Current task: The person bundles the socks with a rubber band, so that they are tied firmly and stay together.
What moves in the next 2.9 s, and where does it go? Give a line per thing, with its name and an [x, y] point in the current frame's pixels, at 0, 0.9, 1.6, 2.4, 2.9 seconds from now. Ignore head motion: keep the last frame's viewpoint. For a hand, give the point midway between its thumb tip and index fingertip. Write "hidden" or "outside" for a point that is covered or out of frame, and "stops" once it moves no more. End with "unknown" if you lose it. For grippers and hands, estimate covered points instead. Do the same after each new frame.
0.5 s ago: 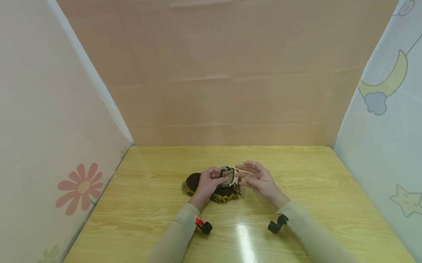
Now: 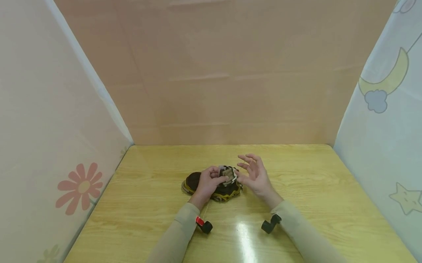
stack of brown and yellow socks: [214, 185] [215, 185] [219, 184] [223, 184] [226, 183]
left hand: [229, 176] [232, 178] [245, 176] [246, 183] [231, 182]
right hand: [245, 168] [240, 173] [242, 175] [251, 180] [256, 178]

